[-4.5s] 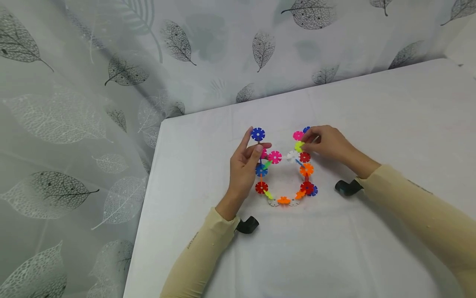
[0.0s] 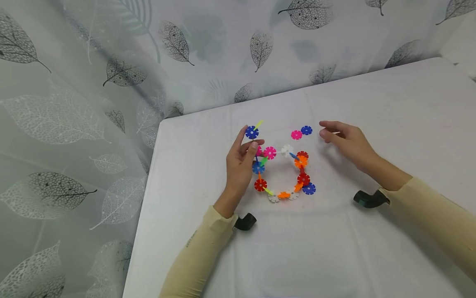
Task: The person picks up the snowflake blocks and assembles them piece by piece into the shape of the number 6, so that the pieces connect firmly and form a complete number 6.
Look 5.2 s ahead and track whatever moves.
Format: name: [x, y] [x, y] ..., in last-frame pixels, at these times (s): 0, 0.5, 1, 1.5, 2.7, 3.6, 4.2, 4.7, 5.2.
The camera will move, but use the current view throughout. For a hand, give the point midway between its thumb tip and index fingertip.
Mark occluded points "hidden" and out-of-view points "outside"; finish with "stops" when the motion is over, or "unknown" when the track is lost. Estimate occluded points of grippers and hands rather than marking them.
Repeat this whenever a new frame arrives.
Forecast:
neon yellow snowflake block: [259, 125] [250, 123] [249, 122] [251, 121] [260, 121] [264, 122] stops
blue snowflake block: [309, 189] [309, 189] [309, 189] [308, 198] [283, 130] [276, 114] [277, 113] [274, 113] [273, 116]
right hand: [322, 128] [314, 168] [312, 191] [311, 199] [289, 127] [283, 111] [283, 110] [281, 111] [280, 115]

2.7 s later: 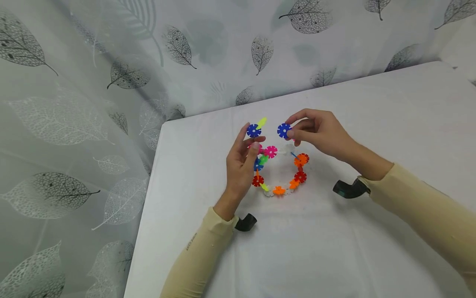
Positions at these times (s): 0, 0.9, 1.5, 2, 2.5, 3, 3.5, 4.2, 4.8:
blue snowflake block: [284, 131] [277, 115] [278, 114] [276, 115] [274, 119] [273, 118] [267, 117] [261, 117] [263, 117]
right hand: [290, 129] [284, 113] [284, 112] [281, 114] [281, 117] [282, 114] [306, 93] [316, 116] [310, 133]

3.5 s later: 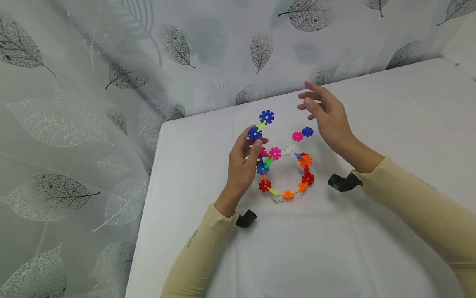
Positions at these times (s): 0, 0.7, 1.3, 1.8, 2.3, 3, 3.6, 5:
multicolored snowflake block assembly: [283, 168] [281, 167] [282, 167] [282, 167] [284, 170] [287, 172] [288, 173] [290, 175]
neon yellow snowflake block: [261, 126] [256, 126] [258, 127] [259, 128] [259, 128] [264, 133] [265, 133] [263, 138]
blue snowflake block: [267, 117] [261, 116] [263, 117] [264, 118] [263, 119] [269, 123] [270, 123] [268, 128]
blue snowflake block: [307, 132] [307, 132] [307, 132] [300, 134] [286, 123] [280, 120] [279, 120] [279, 125]
right hand: [305, 92] [317, 115] [310, 132] [305, 132] [290, 121] [286, 116] stops

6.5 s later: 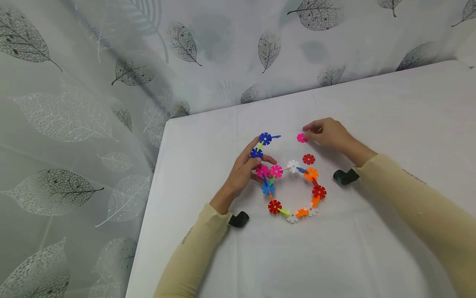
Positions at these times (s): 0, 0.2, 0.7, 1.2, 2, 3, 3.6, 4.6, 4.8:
blue snowflake block: [275, 137] [274, 138] [273, 144] [272, 147] [281, 144] stops
pink snowflake block: [302, 137] [302, 137] [304, 142] [296, 145] [300, 143] [289, 142] stops
left hand: [263, 147] [262, 148] [262, 152] [262, 151] [266, 146] [272, 147] [274, 144] [269, 146] [266, 151]
right hand: [307, 133] [305, 136] [306, 141] [301, 143] [306, 140] [296, 139] [293, 140] [299, 138] [305, 144]

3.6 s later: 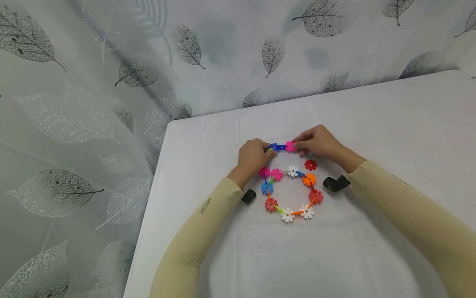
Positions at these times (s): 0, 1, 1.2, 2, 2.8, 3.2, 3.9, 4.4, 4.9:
red snowflake block: [311, 165] [311, 165] [311, 165] [311, 163] [305, 145] [300, 144] stops
left hand: [276, 149] [271, 151] [268, 156] [264, 162] [264, 164] [264, 163] [264, 164] [264, 164] [266, 154]
right hand: [296, 145] [302, 143] [307, 149] [311, 165] [310, 144] [307, 143] [305, 144] stops

